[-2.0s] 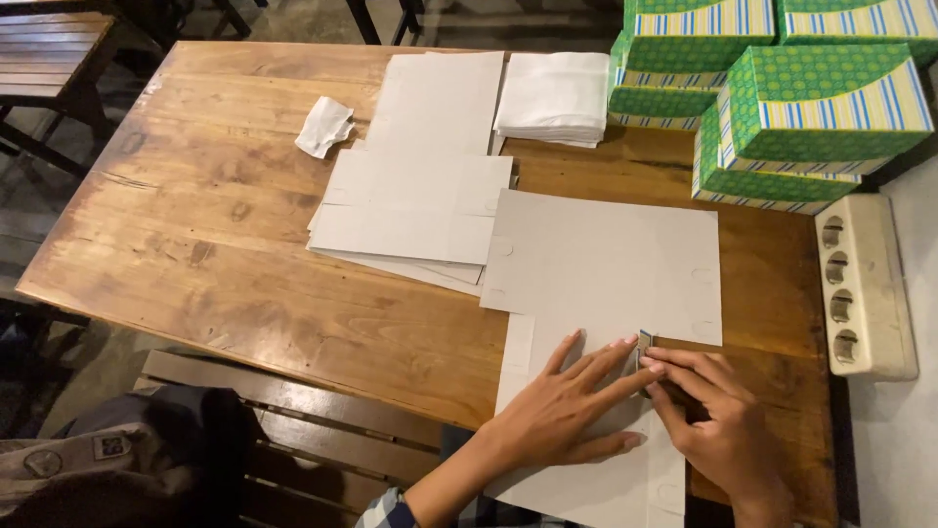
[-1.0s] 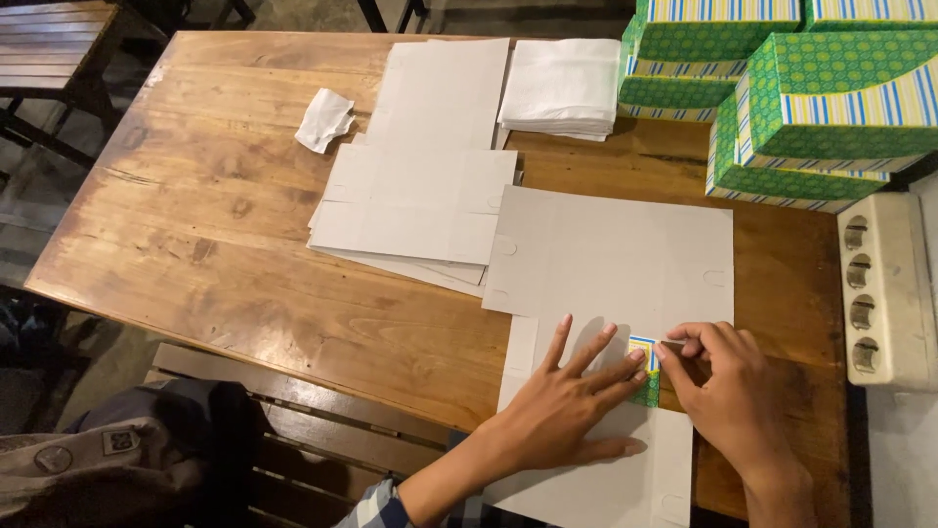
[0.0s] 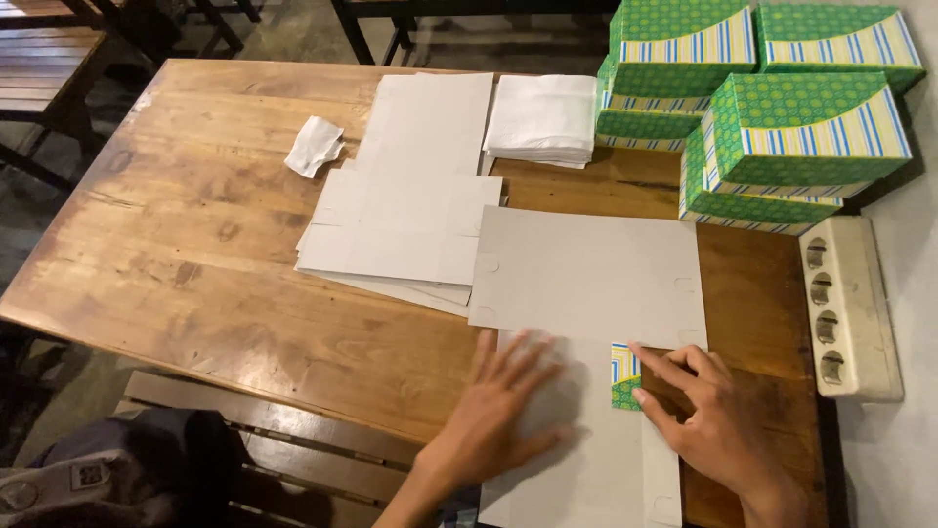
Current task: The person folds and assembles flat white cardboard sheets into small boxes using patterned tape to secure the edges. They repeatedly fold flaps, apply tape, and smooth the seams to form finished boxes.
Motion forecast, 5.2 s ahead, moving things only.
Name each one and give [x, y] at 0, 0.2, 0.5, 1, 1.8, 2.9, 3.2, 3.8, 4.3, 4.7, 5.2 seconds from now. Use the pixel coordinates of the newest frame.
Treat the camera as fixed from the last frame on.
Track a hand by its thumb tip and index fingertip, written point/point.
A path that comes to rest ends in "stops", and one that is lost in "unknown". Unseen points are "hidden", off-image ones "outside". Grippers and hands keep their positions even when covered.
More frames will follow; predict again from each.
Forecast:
flat cardboard box blank, white with green patterned side: [579, 348] [578, 347] [576, 344] [580, 347] [582, 351] [583, 345] [584, 344] [587, 346] [588, 345] [582, 364] [584, 368]
left hand: [571, 433]/[567, 366] [534, 416]/[488, 332] [531, 411]/[493, 349] [525, 410]/[514, 355] [527, 372]/[533, 355] [529, 352]/[527, 325] [524, 378]/[528, 327] [526, 403]/[527, 329] [543, 389]/[542, 330] [568, 394]/[562, 355] [621, 394]/[636, 330]
right hand: [639, 394]/[632, 345] [643, 374]/[628, 348] [638, 353]/[652, 360] [641, 394]/[592, 351] [566, 399]/[545, 350] [566, 396]/[546, 351] [566, 396]/[548, 351] [652, 384]/[650, 335] [676, 362]/[708, 330] [700, 354]/[712, 340] [694, 373]/[701, 343]

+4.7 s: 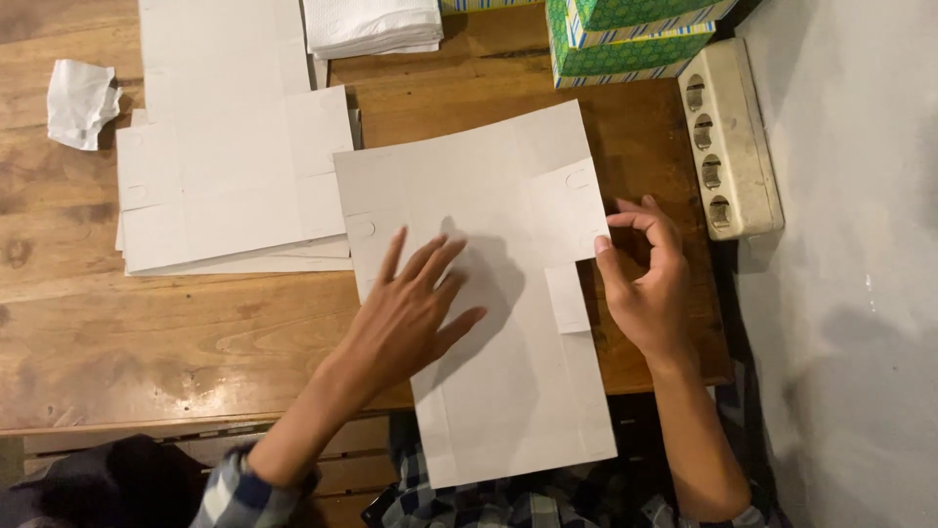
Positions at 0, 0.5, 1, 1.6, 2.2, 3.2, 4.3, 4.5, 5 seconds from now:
left hand: [481, 319]/[467, 279] [533, 303]/[535, 231] [529, 304]/[531, 238] [520, 271]/[526, 199] [517, 274]/[528, 220] [517, 272]/[523, 221] stops
right hand: [599, 241]/[609, 222] [594, 267]/[598, 231] [547, 295]/[528, 248] [524, 298]/[510, 264] [548, 201]/[567, 199] [549, 269]/[580, 252] [539, 203]/[571, 199] [540, 201]/[569, 201] [547, 255]/[571, 227]

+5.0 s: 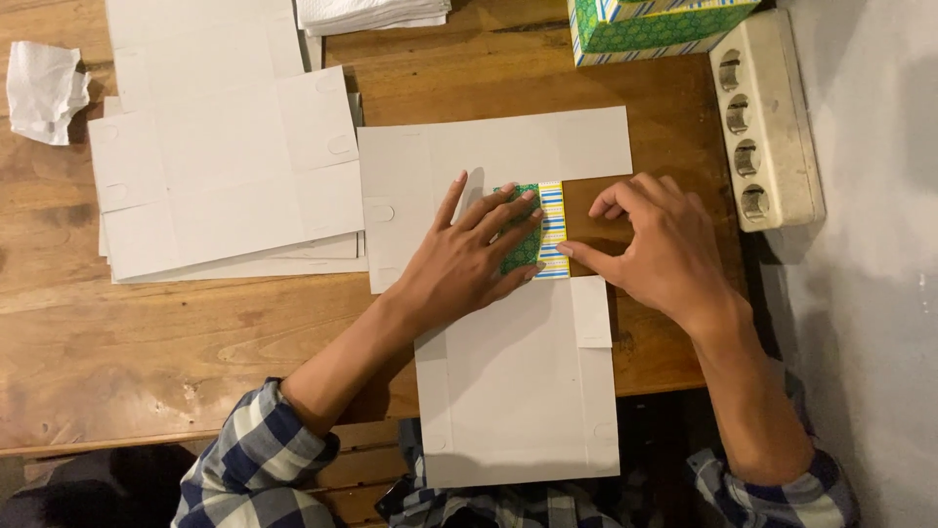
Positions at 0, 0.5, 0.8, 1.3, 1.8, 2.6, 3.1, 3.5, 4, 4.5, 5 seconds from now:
left hand: [538, 267]/[541, 218] [540, 267]/[542, 217] [540, 268]/[542, 218] [463, 249]/[450, 176] [429, 298]/[370, 249] [517, 313]/[486, 236] [430, 214]/[418, 177] [441, 210]/[422, 168] [443, 256]/[423, 168] [444, 286]/[422, 161] [442, 207]/[422, 155]
right hand: [570, 251]/[597, 220] [574, 272]/[594, 239] [569, 237]/[589, 218] [559, 199]/[540, 195] [488, 223]/[510, 213] [479, 199]/[505, 174] [473, 212]/[492, 165] stops

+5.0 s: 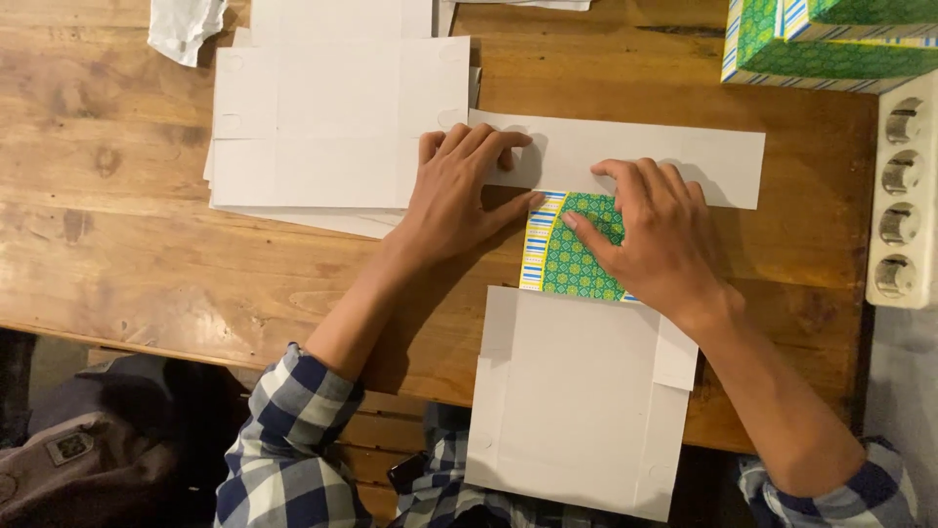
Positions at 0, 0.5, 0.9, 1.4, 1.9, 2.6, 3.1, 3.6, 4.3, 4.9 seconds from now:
flat cardboard box blank, white with green patterned side: [588, 304] [586, 302] [587, 303] [589, 306] [592, 303] [592, 308] [555, 250] [396, 105] [546, 285] [533, 282]
left hand: [534, 203]/[527, 146] [518, 255]/[526, 143] [514, 285]/[530, 142] [532, 214]/[528, 138] [529, 246]/[527, 155] [550, 312]/[532, 193] [461, 218]/[458, 195] [252, 100]/[270, 183] [549, 451]/[576, 358] [598, 333]/[606, 255]
right hand: [571, 216]/[597, 171] [570, 217]/[597, 172] [571, 216]/[598, 172] [576, 215]/[596, 173] [636, 196]/[612, 174] [620, 207]/[636, 196] [742, 214]/[727, 148] [741, 174]/[731, 154] [715, 162]/[718, 173] [643, 219]/[665, 160]

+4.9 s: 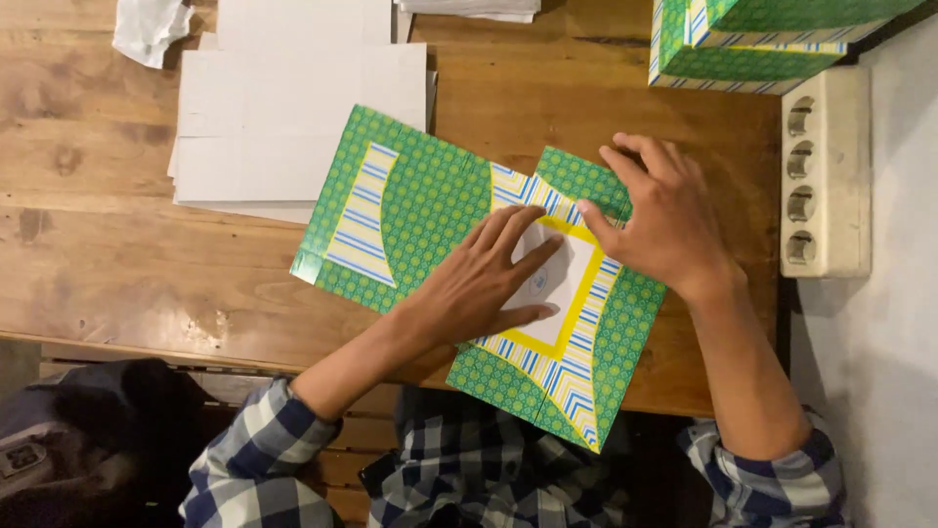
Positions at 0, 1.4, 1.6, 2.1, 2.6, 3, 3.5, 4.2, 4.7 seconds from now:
flat cardboard box blank, white with green patterned side: [491, 267] [488, 261] [488, 262] [487, 261] [488, 263] [485, 265] [480, 261] [495, 237] [492, 241]
left hand: [551, 311]/[555, 240] [546, 236]/[553, 136] [548, 239]/[552, 145] [547, 243]/[549, 133] [548, 243]/[560, 133] [531, 248]/[544, 244] [551, 306]/[546, 242] [542, 302]/[550, 259] [551, 291]/[559, 255]
right hand: [587, 207]/[603, 154] [584, 244]/[606, 160] [584, 244]/[604, 163] [579, 238]/[603, 161] [598, 197]/[616, 172] [591, 200]/[600, 174] [576, 209]/[583, 193] [570, 263]/[559, 255] [569, 246]/[562, 245]

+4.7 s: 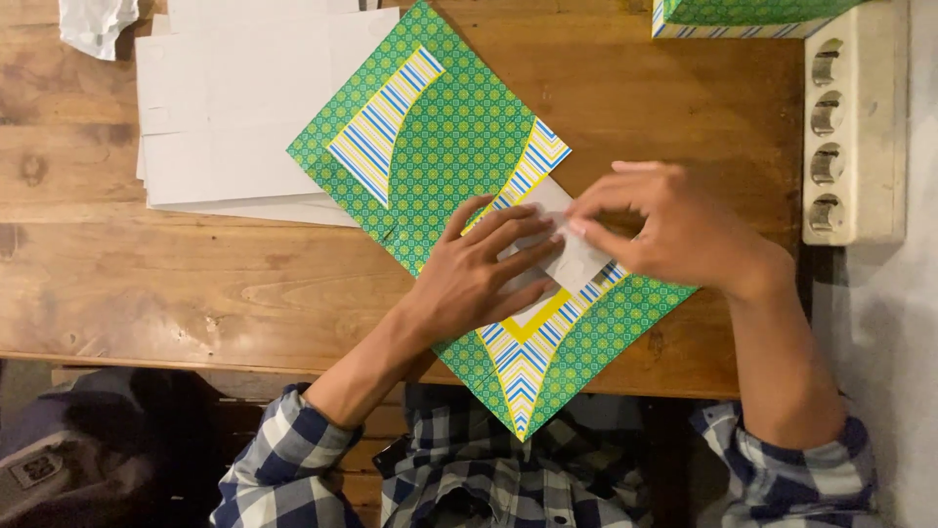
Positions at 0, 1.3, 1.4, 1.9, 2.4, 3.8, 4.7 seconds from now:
left hand: [554, 280]/[561, 240] [555, 272]/[555, 243] [555, 271]/[555, 241] [556, 268]/[557, 243] [557, 267]/[556, 242] [557, 268]/[557, 242] [483, 399]/[396, 318]
right hand: [571, 230]/[563, 229] [587, 218]/[608, 177] [595, 224]/[608, 184] [613, 252]/[608, 195] [618, 253]/[609, 195] [611, 249]/[601, 175] [524, 280]/[520, 279]

